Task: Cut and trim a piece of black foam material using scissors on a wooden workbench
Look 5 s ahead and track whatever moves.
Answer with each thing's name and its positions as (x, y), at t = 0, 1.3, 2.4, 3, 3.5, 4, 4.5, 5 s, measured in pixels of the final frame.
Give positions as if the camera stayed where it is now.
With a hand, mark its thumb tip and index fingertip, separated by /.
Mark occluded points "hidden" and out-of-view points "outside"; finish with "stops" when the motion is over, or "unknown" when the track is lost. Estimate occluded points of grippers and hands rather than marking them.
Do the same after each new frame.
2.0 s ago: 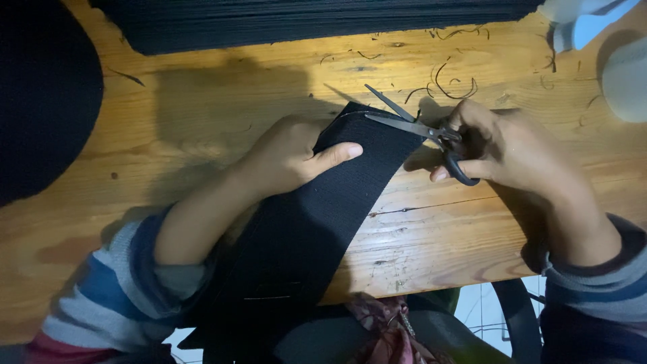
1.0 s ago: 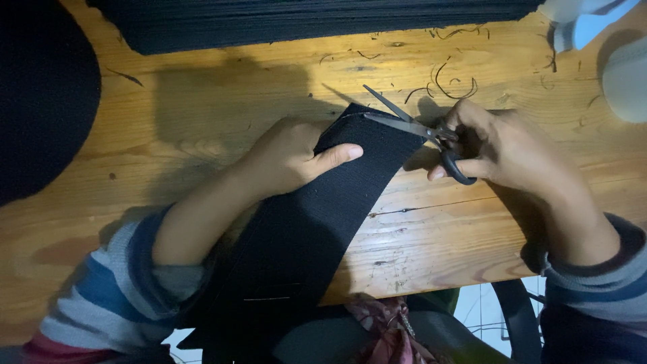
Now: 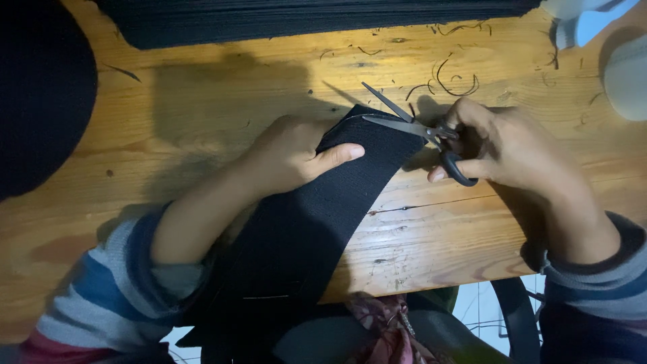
left hand: (357, 151)/(358, 133) (360, 158)/(352, 144) (363, 162)/(360, 134) (360, 161)/(365, 133) (362, 162)/(340, 149) (361, 162)/(359, 134) (363, 163)/(319, 161) (363, 164)/(330, 155)
right hand: (437, 181)/(462, 138) (434, 184)/(451, 136) (432, 188)/(447, 141) (432, 186)/(453, 143) (427, 185)/(445, 136) (427, 188)/(446, 142) (423, 183)/(442, 136) (424, 185)/(442, 142)

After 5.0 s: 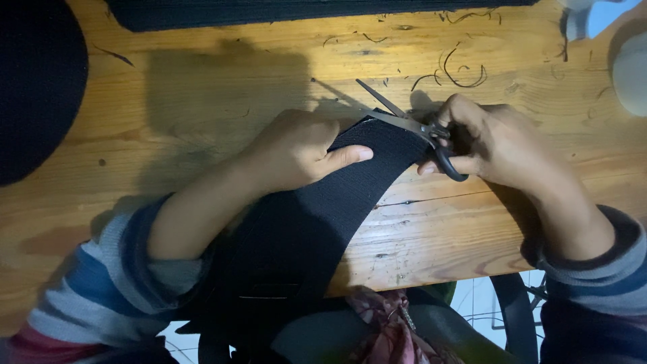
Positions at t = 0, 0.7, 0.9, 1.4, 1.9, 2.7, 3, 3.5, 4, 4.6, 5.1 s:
black-handled scissors: (425, 128) (422, 128) (423, 126) (453, 106) (457, 119) (476, 116) (456, 132) (463, 120) (485, 82) (478, 90) (483, 88)
black foam strip: (299, 233) (300, 233) (300, 233) (302, 227) (301, 218) (299, 218) (300, 217) (299, 217) (305, 226) stops
left hand: (367, 156)/(332, 146) (368, 156)/(334, 145) (366, 155)/(341, 140) (364, 145)/(334, 149) (354, 131)/(311, 137) (351, 132)/(315, 138) (352, 129)/(306, 135) (350, 130)/(316, 136) (360, 141)/(334, 139) (364, 149)/(353, 136) (364, 150)/(338, 143)
right hand: (428, 178)/(447, 134) (424, 171)/(445, 134) (424, 169)/(448, 133) (448, 159)/(465, 117) (465, 172)/(471, 127) (482, 170)/(484, 126) (466, 187)/(475, 148) (467, 172)/(475, 135) (448, 142)/(464, 115) (435, 141)/(448, 104) (440, 139)/(443, 100)

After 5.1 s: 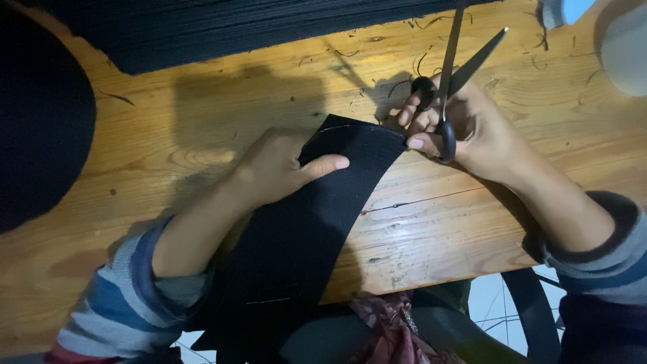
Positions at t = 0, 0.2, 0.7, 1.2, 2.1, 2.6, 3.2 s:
black-handled scissors: (444, 94) (446, 92) (433, 77) (438, 68) (470, 44) (473, 74) (466, 83)
black foam strip: (295, 240) (295, 240) (292, 236) (292, 237) (283, 232) (282, 233) (293, 243)
left hand: (341, 162)/(320, 157) (341, 163)/(306, 162) (337, 159)/(310, 159) (338, 160)/(300, 159) (321, 152)/(319, 141) (328, 151)/(301, 151) (342, 162)/(312, 163)
right hand: (410, 146)/(408, 108) (412, 144)/(411, 115) (458, 113)/(469, 66) (459, 101)/(477, 60) (501, 80)/(527, 46) (500, 102)/(522, 58) (460, 113)/(469, 84)

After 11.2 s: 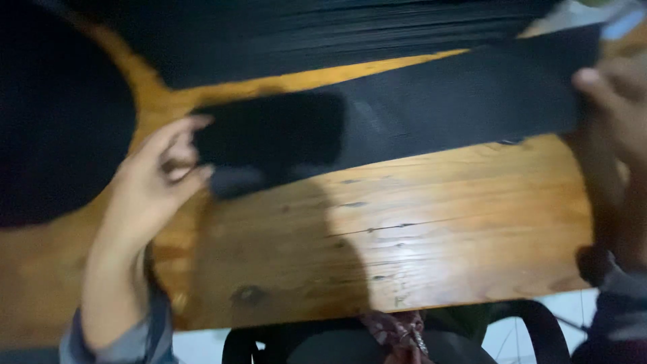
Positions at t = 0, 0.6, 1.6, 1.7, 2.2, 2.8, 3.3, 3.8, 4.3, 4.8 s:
black foam strip: (389, 117) (335, 185) (322, 242) (316, 251) (317, 274) (310, 254) (308, 254) (306, 250) (304, 255) (304, 257)
left hand: (207, 174)/(204, 124) (161, 279)/(142, 237) unknown
right hand: (577, 77)/(583, 92) (517, 110)/(536, 122) (464, 154)/(497, 165) (448, 161)/(484, 172) (399, 189)/(418, 191) (403, 186)/(410, 187) (407, 183)/(414, 183) (399, 185)/(405, 186) (401, 189)/(404, 191) (441, 160)/(433, 153)

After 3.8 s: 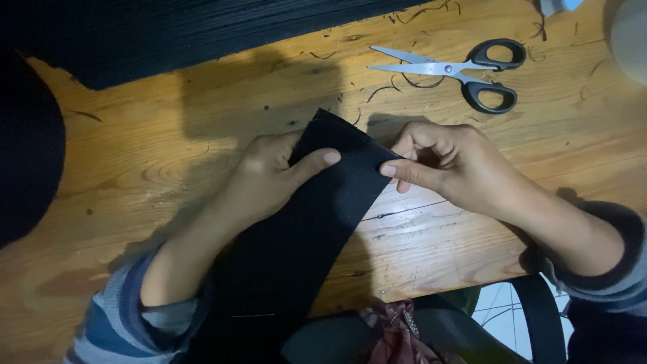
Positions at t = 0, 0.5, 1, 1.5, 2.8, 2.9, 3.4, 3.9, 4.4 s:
left hand: (325, 153)/(323, 160) (335, 158)/(321, 166) (332, 157)/(314, 172) (333, 159)/(321, 167) (339, 152)/(325, 168) (339, 151)/(326, 168) (336, 137)/(328, 153) (346, 142)/(313, 164) (341, 145)/(315, 161)
right hand: (378, 175)/(386, 176) (381, 180)/(386, 181) (424, 145)/(415, 135) (405, 170)/(400, 157) (379, 168)/(389, 175) (380, 169)/(391, 175) (383, 169)/(398, 173) stops

